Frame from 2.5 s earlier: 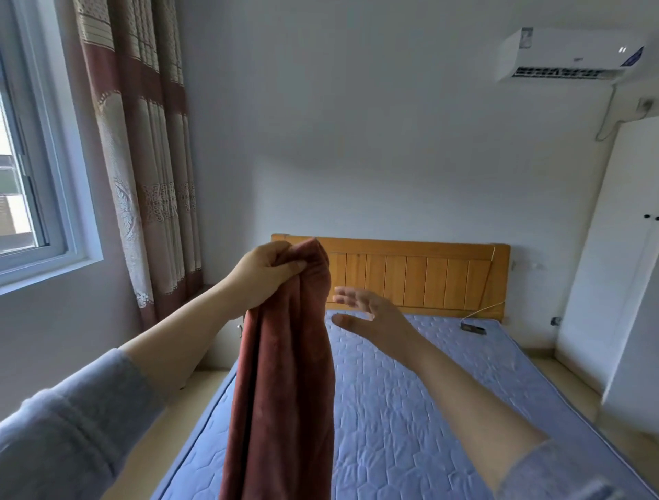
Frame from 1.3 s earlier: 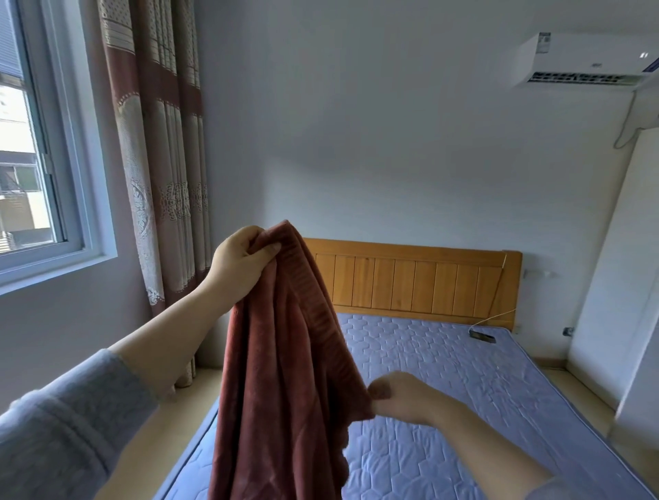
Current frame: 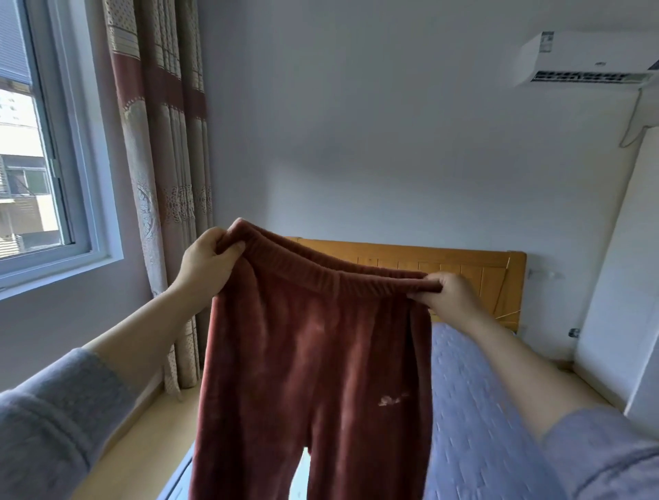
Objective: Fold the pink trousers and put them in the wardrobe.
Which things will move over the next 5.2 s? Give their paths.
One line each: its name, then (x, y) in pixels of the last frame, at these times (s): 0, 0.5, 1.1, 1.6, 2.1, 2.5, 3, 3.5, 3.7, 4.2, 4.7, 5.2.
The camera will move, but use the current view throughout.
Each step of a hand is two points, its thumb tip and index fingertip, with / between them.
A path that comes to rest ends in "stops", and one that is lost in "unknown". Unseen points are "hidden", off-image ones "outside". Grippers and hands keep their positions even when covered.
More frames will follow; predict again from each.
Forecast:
pink fleece trousers: (319, 376) (340, 344) (348, 345) (347, 359) (341, 365) (328, 367) (305, 357) (334, 347) (333, 353) (320, 368) (310, 376) (332, 379)
left hand: (240, 242)/(233, 251) (243, 216)/(237, 227) (317, 211)/(317, 221) (331, 231)/(338, 239) (329, 234)/(342, 247) (309, 234)/(317, 252) (285, 215)/(292, 234) (287, 212)/(293, 222) (316, 237)/(291, 165) (317, 273)/(314, 249) (326, 271)/(318, 250) (342, 247)/(325, 234)
right hand: (405, 296)/(412, 300) (443, 229)/(438, 239) (396, 222)/(383, 222) (367, 227)/(360, 237) (341, 252)/(361, 243) (333, 260)/(340, 258) (349, 284)/(353, 268) (369, 232)/(388, 214) (356, 233)/(376, 207) (348, 274)/(347, 255) (346, 288)/(345, 282) (382, 376)/(400, 397)

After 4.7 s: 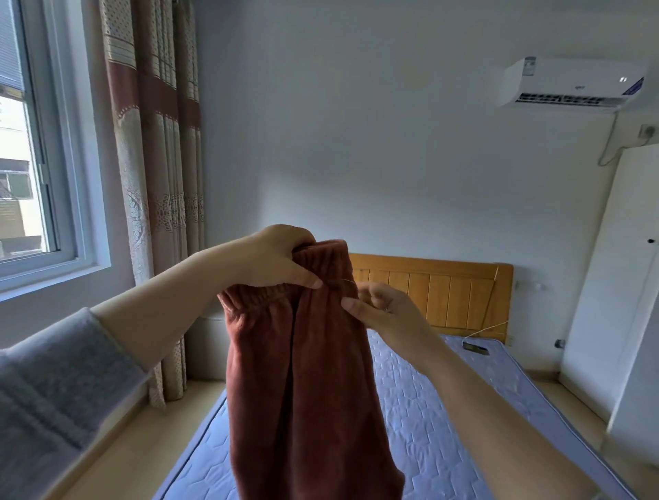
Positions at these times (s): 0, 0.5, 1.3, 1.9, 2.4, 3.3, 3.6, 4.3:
pink fleece trousers: (307, 387) (327, 390) (377, 417) outside outside outside outside outside
left hand: (323, 282)/(315, 261) (338, 258)/(322, 245) (341, 274)/(322, 268) (389, 363)/(347, 370) outside outside outside outside
right hand: (342, 298)/(341, 293) (376, 386)/(394, 407) (446, 420)/(449, 399) outside outside outside outside outside

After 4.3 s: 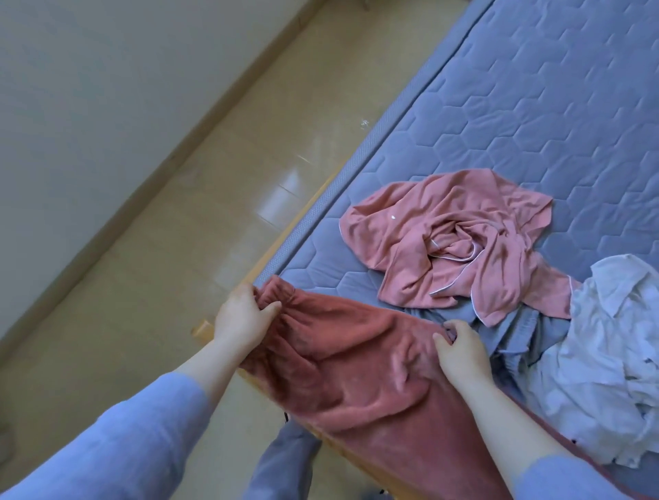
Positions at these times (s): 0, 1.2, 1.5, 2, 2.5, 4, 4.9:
pink fleece trousers: (396, 392) (466, 431) (462, 420) (485, 428) (476, 439) (527, 483) (548, 490)
left hand: (278, 301)/(257, 297) (554, 462)/(555, 453) (552, 452)/(548, 421) (546, 452)/(547, 453) (536, 480)/(525, 473) (536, 426)/(531, 423) (641, 483)/(635, 460)
right hand: (436, 337)/(444, 329) outside outside/(634, 480) outside outside outside outside

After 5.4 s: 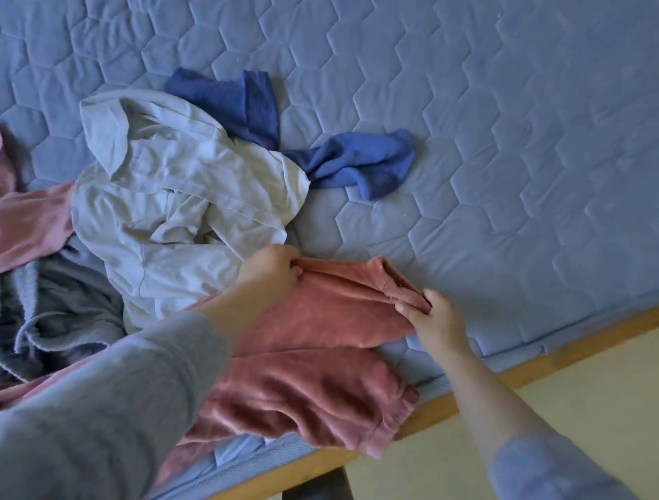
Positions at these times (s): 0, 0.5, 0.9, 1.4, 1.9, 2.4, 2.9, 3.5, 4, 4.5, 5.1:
pink fleece trousers: (283, 366) (287, 358) (139, 402) (62, 445) (35, 460) (118, 429) (163, 409) (267, 363) (273, 351) (291, 347) (298, 350)
left hand: (297, 263)/(294, 265) (315, 258)/(315, 243) (247, 367)/(246, 360) (167, 443)/(169, 411) (155, 397)/(156, 403) (130, 335)/(143, 330) (194, 322)/(197, 310) (314, 278)/(316, 274) (321, 259)/(307, 260) (329, 249)/(314, 249) (342, 253)/(333, 251)
right hand: (397, 304)/(411, 309) (399, 291)/(415, 279) (342, 369)/(338, 367) (293, 410)/(296, 393) (301, 402)/(304, 405) (297, 337)/(306, 333) (354, 303)/(385, 300) (378, 301)/(407, 319) (367, 268)/(390, 282) (383, 259)/(398, 277) (384, 315)/(413, 320)

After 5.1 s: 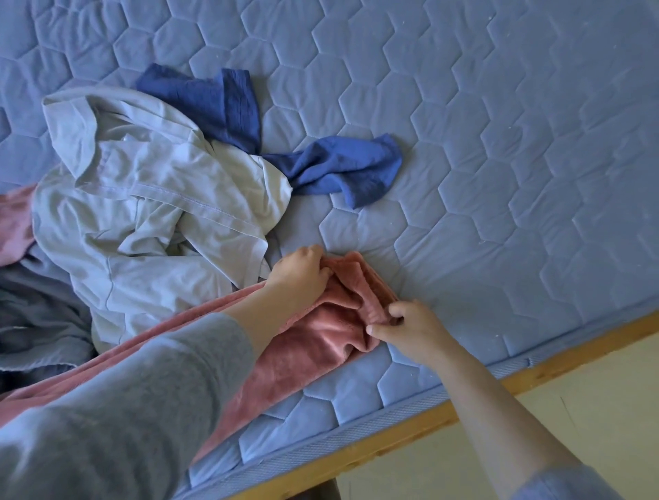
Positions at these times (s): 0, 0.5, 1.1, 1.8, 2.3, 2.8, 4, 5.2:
pink fleece trousers: (278, 366) (280, 365) (153, 416) (31, 492) outside outside outside outside
left hand: (327, 263)/(317, 260) (327, 267)/(317, 259) (139, 368)/(135, 356) outside outside outside outside outside
right hand: (369, 329)/(398, 335) (393, 316)/(393, 310) (227, 361)/(216, 347) (10, 420)/(13, 408) (2, 455)/outside outside outside outside

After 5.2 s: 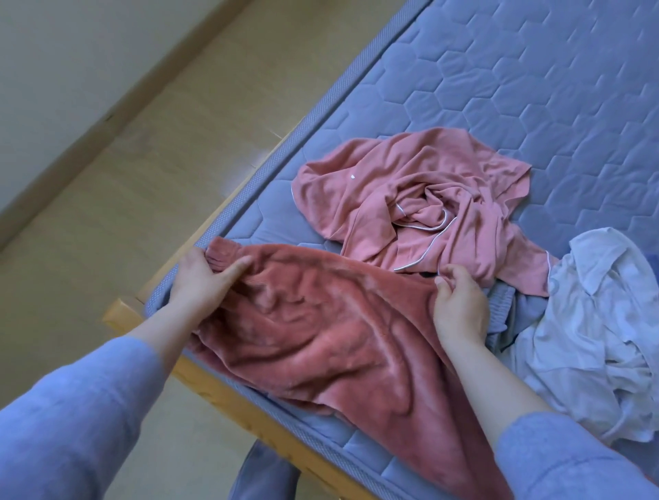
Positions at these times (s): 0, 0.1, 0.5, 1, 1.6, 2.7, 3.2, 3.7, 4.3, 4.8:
pink fleece trousers: (376, 361) (378, 359) (391, 364) (410, 366) (412, 379) (414, 406) (406, 400) (419, 414) stops
pink pajama top: (417, 206) (417, 206) (417, 206) (417, 206) (417, 206) (417, 206) (417, 206) (417, 206) (402, 141) (407, 121)
gray drawstring pants: (512, 314) (512, 314) (512, 314) (512, 314) (512, 314) (512, 314) (512, 314) (512, 314) (540, 175) (523, 179)
left hand: (250, 257)/(217, 263) (248, 278)/(218, 285) (220, 288)/(202, 287) (181, 351)/(184, 300) (229, 315)/(233, 284) (469, 446)/(462, 413) (388, 371)/(354, 322) (398, 265)/(360, 279) (515, 141)/(489, 128) (525, 309)/(509, 293)
right hand: (443, 279)/(442, 272) (442, 277)/(440, 273) (445, 270)/(445, 273) (343, 338)/(367, 308) (337, 342)/(365, 328) (495, 415)/(476, 414) (476, 389)/(497, 366) (473, 314)/(514, 328) (578, 180)/(582, 179) (552, 364)/(638, 373)

